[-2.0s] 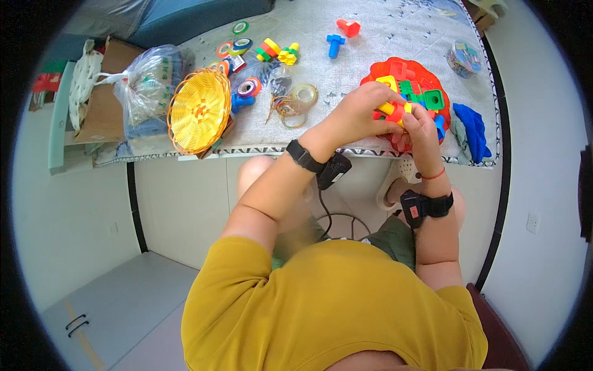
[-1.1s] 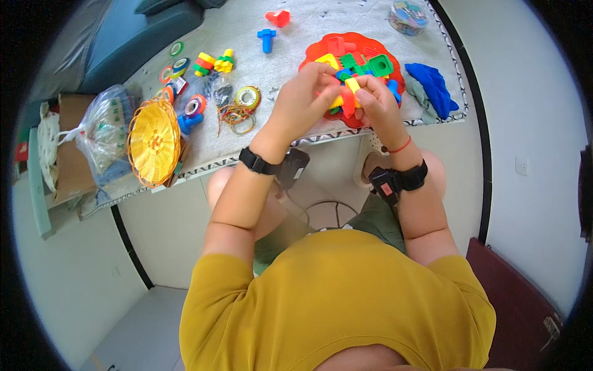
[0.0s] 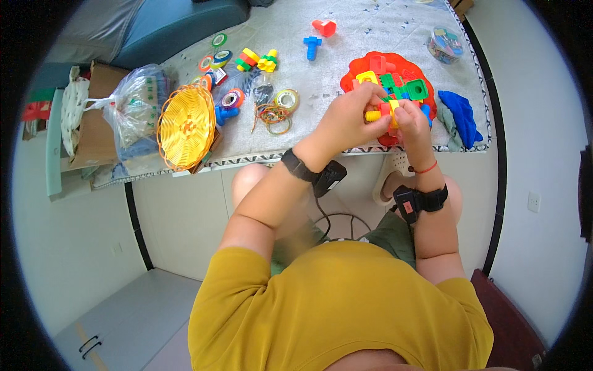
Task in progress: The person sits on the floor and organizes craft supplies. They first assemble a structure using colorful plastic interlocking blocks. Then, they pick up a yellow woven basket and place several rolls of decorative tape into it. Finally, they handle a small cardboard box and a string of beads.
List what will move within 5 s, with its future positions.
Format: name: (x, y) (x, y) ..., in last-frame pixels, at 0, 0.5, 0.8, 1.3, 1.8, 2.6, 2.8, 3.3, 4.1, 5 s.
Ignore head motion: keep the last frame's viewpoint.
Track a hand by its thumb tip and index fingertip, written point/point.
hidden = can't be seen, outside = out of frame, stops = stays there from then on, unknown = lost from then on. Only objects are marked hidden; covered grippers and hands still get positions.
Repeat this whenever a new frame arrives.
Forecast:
yellow toy bolt: (384, 114) (389, 110) (385, 111) (395, 111) (401, 114) (402, 114) (394, 114) (398, 111) (391, 115) (400, 112)
left hand: (387, 129)/(381, 102) (383, 123)/(376, 101) (382, 125)/(386, 99) (381, 117)/(377, 93) (392, 120)/(397, 99) (392, 123)/(399, 101) (385, 123)/(393, 104) (388, 123)/(394, 103) (376, 125)/(379, 101) (393, 125)/(396, 100)
right hand: (390, 122)/(392, 117) (396, 111)/(385, 108) (399, 106)/(385, 104) (397, 109)/(390, 117) (405, 105)/(392, 107) (406, 107)/(395, 108) (394, 111)/(384, 109) (395, 115)/(389, 109) (390, 115)/(383, 109) (398, 112)/(393, 108)

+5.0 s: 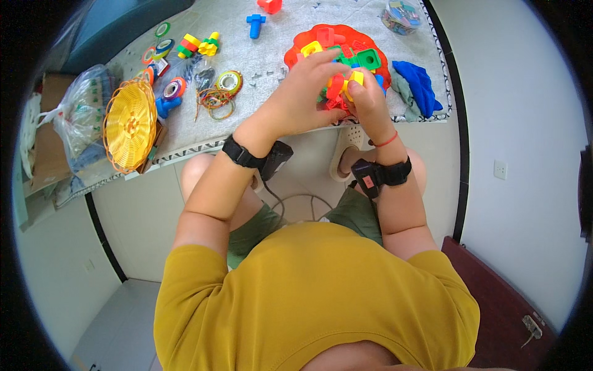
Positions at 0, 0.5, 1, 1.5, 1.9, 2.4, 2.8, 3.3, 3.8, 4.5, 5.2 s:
left hand: (343, 96)/(345, 69) (342, 103)/(347, 71) (330, 101)/(330, 70) (338, 93)/(339, 65) (342, 93)/(343, 63) (338, 97)/(346, 69) (336, 105)/(338, 77) (338, 95)/(338, 67) (341, 93)/(353, 68) (338, 99)/(337, 73) (346, 91)/(352, 64)
right hand: (348, 82)/(343, 79) (348, 84)/(343, 81) (348, 84)/(346, 85) (349, 80)/(346, 80) (348, 84)/(350, 85) (353, 81)/(353, 83) (352, 81)/(351, 82) (354, 82)/(353, 85) (356, 79)/(353, 82) (348, 92)/(348, 91) (357, 82)/(354, 84)

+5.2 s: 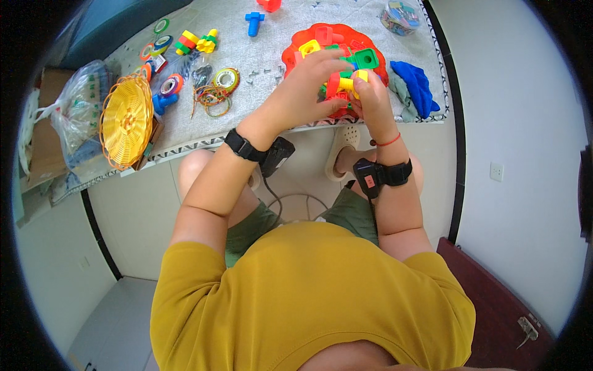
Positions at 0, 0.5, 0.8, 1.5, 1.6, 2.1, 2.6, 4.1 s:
yellow toy bolt: (350, 83) (349, 83) (353, 80) (342, 85) (354, 79) (348, 84) (344, 99) hidden
red triangular toy nut: (333, 84) (329, 78) (334, 80) (321, 94) (318, 88) (328, 89) (318, 93) (319, 94)
yellow toy bolt: (208, 41) (208, 41) (208, 41) (208, 41) (208, 41) (208, 41) (208, 41) (309, 72)
green toy nut: (208, 39) (208, 39) (208, 39) (208, 39) (208, 39) (208, 39) (208, 39) (317, 68)
left hand: (343, 90)/(350, 63) (333, 79)/(327, 59) (338, 99)/(341, 68) (332, 70)/(328, 73) (325, 65)/(322, 70) (330, 96)/(333, 74) (317, 90)/(320, 80) (315, 77)/(313, 61)
right hand: (355, 81)/(352, 83) (350, 80)/(350, 83) (357, 76)/(354, 78) (347, 85)/(348, 82) (355, 78)/(356, 73) (340, 89)/(362, 87) (344, 93)/(359, 95) (326, 66)/(317, 71)

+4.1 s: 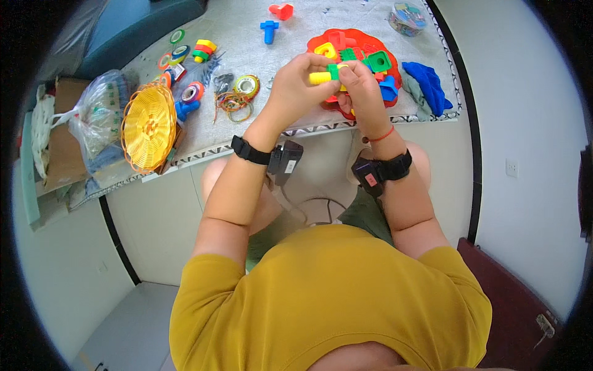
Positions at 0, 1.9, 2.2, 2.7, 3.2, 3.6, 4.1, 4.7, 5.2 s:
yellow toy bolt: (326, 76) (349, 81) (352, 79) (351, 84) (351, 83) (353, 84) (351, 89) (366, 88) (351, 87)
green toy nut: (334, 72) (354, 81) (356, 80) (356, 82) (357, 82) (358, 85) (355, 89) (360, 90) (353, 84)
left hand: (332, 81)/(329, 66) (356, 92)/(351, 61) (359, 92)/(354, 65) (358, 100)/(356, 71) (357, 94)/(353, 69) (358, 94)/(357, 69) (359, 100)/(354, 75) (364, 98)/(363, 69) (357, 101)/(355, 72)
right hand: (342, 70)/(333, 75) (363, 76)/(362, 71) (364, 76)/(364, 71) (365, 75)/(364, 73) (364, 74)/(363, 73) (364, 74)/(364, 74) stops

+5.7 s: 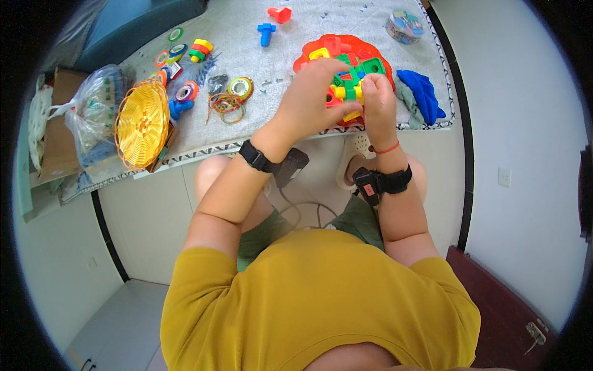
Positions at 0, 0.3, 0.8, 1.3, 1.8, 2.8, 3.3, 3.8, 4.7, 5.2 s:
yellow toy bolt: (347, 92) (353, 93) (358, 91) (353, 91) (362, 90) (359, 90) (365, 91) stops
left hand: (349, 101)/(348, 74) (347, 102)/(343, 77) (354, 96)/(353, 75) (349, 103)/(347, 78) (359, 101)/(360, 75) (356, 102)/(354, 77) (362, 101)/(361, 71) (357, 104)/(355, 76) (361, 101)/(362, 74) (355, 106)/(356, 76)
right hand: (363, 81)/(359, 84) (361, 81)/(356, 85) (363, 80)/(359, 83) (362, 80)/(361, 83) (371, 77)/(367, 80) (370, 80)/(367, 84) (372, 80)/(369, 85) (374, 80)/(370, 87) stops

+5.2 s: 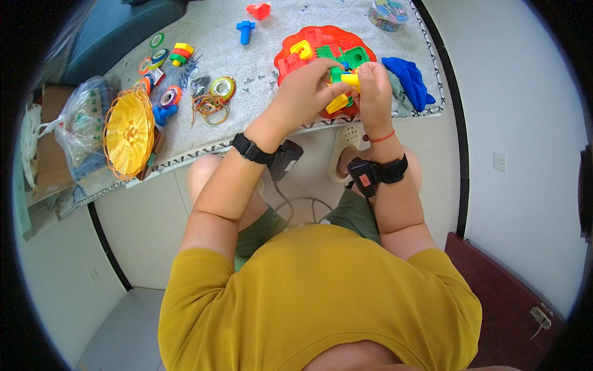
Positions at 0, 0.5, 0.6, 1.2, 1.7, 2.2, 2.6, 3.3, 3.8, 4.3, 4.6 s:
yellow toy bolt: (349, 80) (348, 79) (347, 79) (345, 80) (350, 68) (338, 56) (328, 59) (341, 50) (341, 50) hidden hidden
green toy nut: (335, 75) (334, 78) (333, 77) (328, 75) (305, 62) (315, 74) (315, 73) (304, 77) hidden hidden hidden
yellow bolt with red and green nuts: (182, 54) (182, 54) (182, 54) (182, 54) (182, 54) (182, 54) (182, 54) (183, 53) (278, 59) (332, 61) (337, 60)
left hand: (339, 97)/(338, 67) (343, 86)/(339, 63) (341, 87)/(337, 67) (337, 93)/(331, 67) (318, 71)/(308, 52) (308, 77)/(312, 62) (305, 78)/(308, 68) (194, 58)/(177, 51) (278, 76)/(272, 50) (311, 75)/(304, 49) (323, 65)/(319, 54)
right hand: (361, 68)/(357, 75) (359, 68)/(355, 75) (358, 68)/(355, 75) (358, 67)/(354, 76) (359, 64)/(363, 60) (342, 67)/(342, 55) (339, 70)/(340, 71) (329, 53)/(328, 53) (298, 53)/(301, 49) (329, 52)/(325, 59) (336, 57)/(334, 51)

